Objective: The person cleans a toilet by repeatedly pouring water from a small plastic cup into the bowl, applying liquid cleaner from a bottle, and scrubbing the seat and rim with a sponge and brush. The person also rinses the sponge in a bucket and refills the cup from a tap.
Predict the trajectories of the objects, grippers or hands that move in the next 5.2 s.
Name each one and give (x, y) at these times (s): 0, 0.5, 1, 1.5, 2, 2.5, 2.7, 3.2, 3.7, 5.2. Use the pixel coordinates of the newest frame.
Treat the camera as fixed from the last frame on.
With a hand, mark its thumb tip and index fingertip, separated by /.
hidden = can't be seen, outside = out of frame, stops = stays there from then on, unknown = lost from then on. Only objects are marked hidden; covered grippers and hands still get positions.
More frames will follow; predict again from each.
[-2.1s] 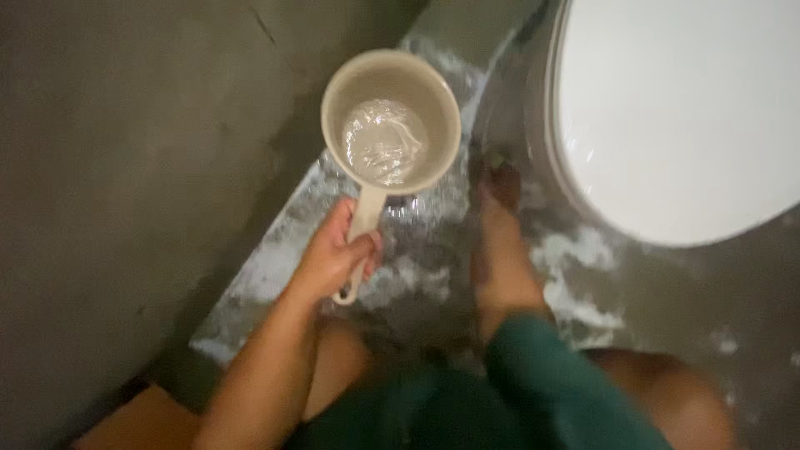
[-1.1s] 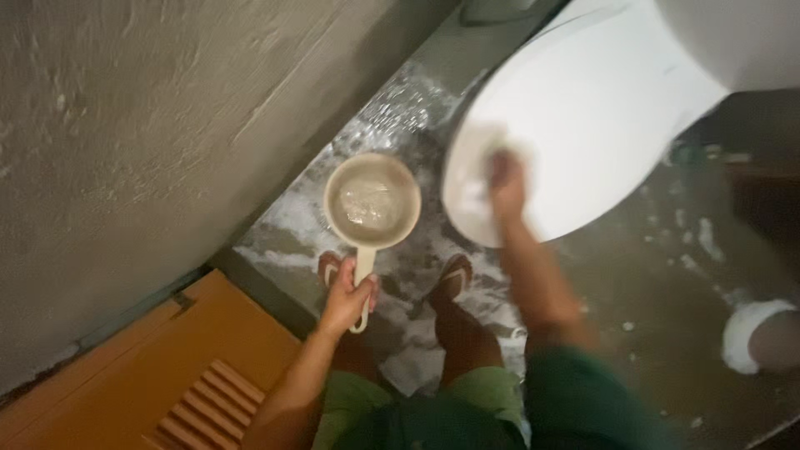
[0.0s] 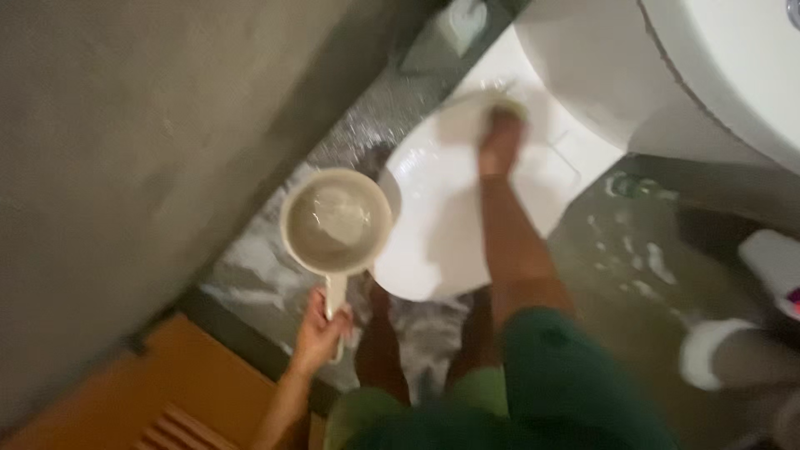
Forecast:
beige plastic water dipper: (335, 224) (361, 288) (360, 336) (366, 364) (398, 344) (661, 249) outside (628, 255) outside outside
green sponge: (508, 110) (537, 174) (478, 213) (493, 257) (431, 238) (444, 229) stops
left hand: (345, 305)/(337, 295) (399, 361)/(388, 358) (399, 407)/(391, 402) (402, 438)/(393, 431) (441, 418)/(431, 414) (685, 406)/(647, 369) outside (642, 361)/(608, 349) outside (646, 382)/(640, 373)
right hand: (484, 136)/(487, 123) (521, 184)/(515, 179) (478, 237)/(472, 230) (494, 249)/(486, 244) (444, 255)/(434, 251) (620, 86)/(610, 89) outside (715, 252)/(709, 230) (746, 432)/(715, 421) outside

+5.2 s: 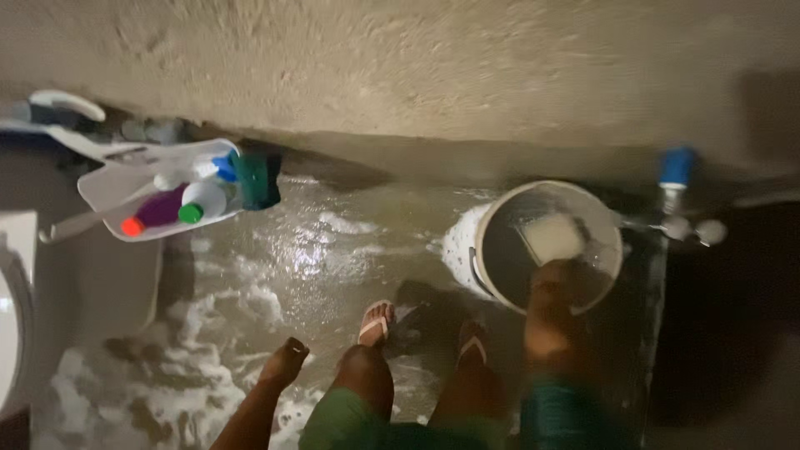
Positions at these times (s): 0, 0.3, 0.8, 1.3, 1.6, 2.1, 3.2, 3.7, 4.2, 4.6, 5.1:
beige plastic water dipper: (550, 238) (514, 240) (386, 354) outside outside outside outside outside outside outside outside
left hand: (304, 352)/(300, 346) (305, 374)/(311, 365) (263, 443)/(268, 436) outside outside outside outside outside outside outside outside
right hand: (537, 254)/(543, 265) (516, 277)/(527, 286) (430, 428)/(443, 428) outside outside outside outside outside outside outside outside

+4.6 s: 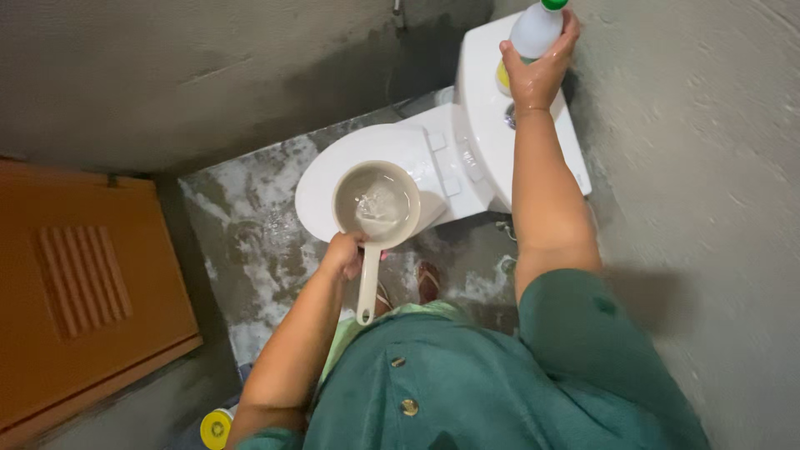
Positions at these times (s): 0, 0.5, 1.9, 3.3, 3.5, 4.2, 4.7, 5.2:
beige plastic water dipper: (376, 205) (430, 182) (284, 317) (274, 313) (261, 312) (248, 297) (271, 264) (269, 264)
green sponge: (356, 191) (356, 191) (347, 209) (291, 168) (360, 119) (491, 119) (467, 158) (472, 162)
white toilet lid: (356, 160) (356, 160) (356, 160) (308, 170) (332, 160) (421, 146) (459, 133) (459, 133)
left hand: (364, 232)/(371, 228) (410, 207)/(399, 190) (284, 337)/(294, 338) (276, 333)/(285, 331) (263, 334)/(273, 334) (248, 324)/(258, 325) (270, 292)/(280, 293) (271, 289)/(280, 287)
right hand: (503, 47)/(567, 11) (515, 159)/(516, 157) (337, 218)/(339, 211) (290, 195)/(276, 197) (351, 155)/(340, 160) (453, 149)/(459, 149) (447, 146)/(451, 132) (448, 173)/(453, 165)

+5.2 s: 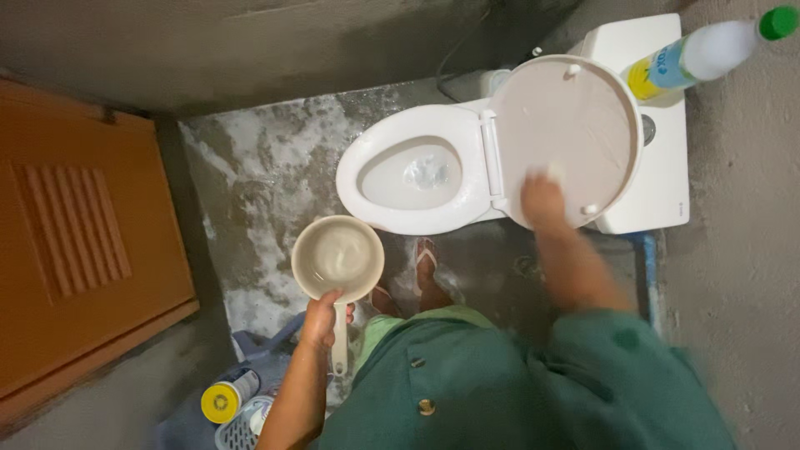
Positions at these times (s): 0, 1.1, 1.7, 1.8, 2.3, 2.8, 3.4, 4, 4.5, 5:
beige plastic water dipper: (338, 260) (320, 286) (357, 230) (357, 228) (348, 259) (313, 291) (287, 324) (294, 322) (290, 329) (276, 331)
green sponge: (551, 172) (533, 213) (646, 184) (647, 194) stops
white cleaner bottle with green cap and yellow-blue label: (694, 59) (694, 59) (694, 59) (694, 59) (719, 43) (561, 205) (530, 209) (495, 137) (405, 183) (455, 248)
left hand: (340, 289)/(346, 286) (323, 314)/(329, 313) (364, 267)/(365, 260) (366, 267)/(366, 259) (356, 293)/(360, 290) (320, 325)/(326, 321) (297, 355)/(302, 350) (307, 350)/(314, 345) (301, 358)/(307, 352) (282, 363)/(291, 357)
right hand: (529, 182)/(535, 174) (514, 218)/(520, 212) (676, 189)/(677, 169) (676, 160)/(713, 131) (690, 63)/(774, 29) (548, 232)/(587, 195) (517, 224)/(552, 201) (490, 157)/(516, 134) (405, 194)/(419, 165) (455, 258)/(471, 238)

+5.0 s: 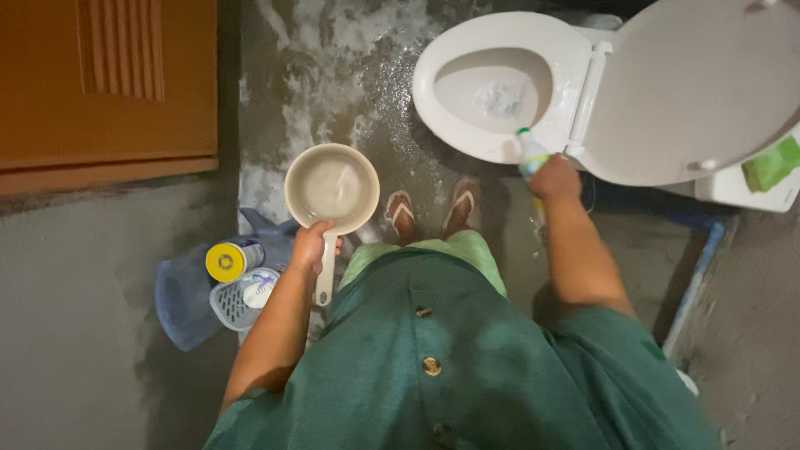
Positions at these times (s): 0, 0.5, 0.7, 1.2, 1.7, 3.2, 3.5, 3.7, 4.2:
beige plastic water dipper: (331, 190) (332, 189) (333, 187) (330, 185) (403, 150) (428, 169) (387, 177) (381, 178) (399, 154)
green sponge: (771, 165) (771, 165) (771, 165) (771, 165) (771, 165) (724, 203) (546, 152) (518, 145) (562, 94)
white cleaner bottle with green cap and yellow-blue label: (535, 169) (623, 131) (590, 97) (538, 110) outside outside hidden hidden hidden
left hand: (330, 223)/(337, 222) (328, 220)/(334, 220) (329, 218)/(335, 218) (327, 217)/(332, 217) (396, 186)/(397, 186) (422, 197)/(424, 200) (381, 203)/(383, 204) (379, 200)/(382, 203) (402, 173)/(403, 174)
right hand: (534, 177)/(557, 162) (611, 137)/(645, 131) (582, 113)/(615, 100) (525, 121)/(556, 110) outside (712, 215)/(734, 204) (551, 161)/(553, 156) (517, 146)/(524, 147) (558, 101)/(560, 99)

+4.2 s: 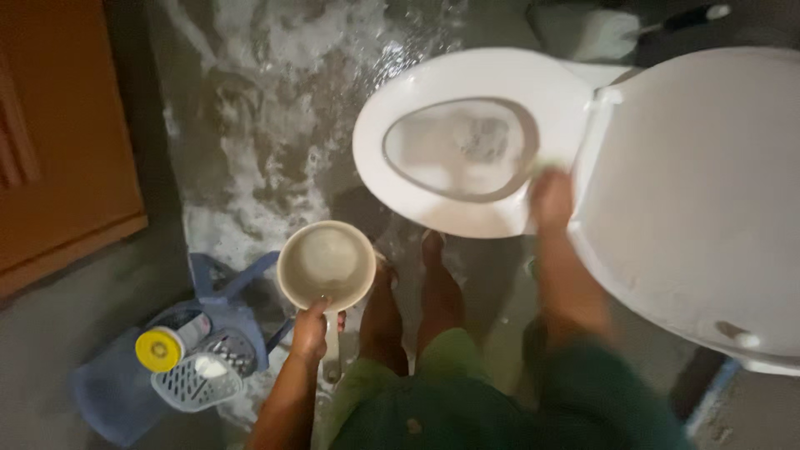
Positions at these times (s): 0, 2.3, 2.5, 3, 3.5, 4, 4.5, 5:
beige plastic water dipper: (326, 266) (277, 276) (293, 272) (306, 276) (321, 265) (314, 259) (316, 275) (307, 310)
green sponge: (546, 167) (568, 165) (502, 79) (569, 203) (605, 133) (599, 141) (527, 204) (659, 291)
left hand: (329, 299)/(334, 292) (282, 305)/(292, 302) (297, 302)/(305, 298) (307, 306)/(309, 295) (322, 294)/(327, 289) (312, 297)/(315, 289) (314, 310)/(322, 308) (301, 351)/(307, 341)
right hand: (541, 175)/(543, 172) (568, 166)/(568, 165) (489, 93)/(497, 88) (561, 206)/(563, 205) (602, 142)/(592, 146) (601, 146)/(598, 154) (521, 230)/(518, 211) (620, 309)/(640, 287)

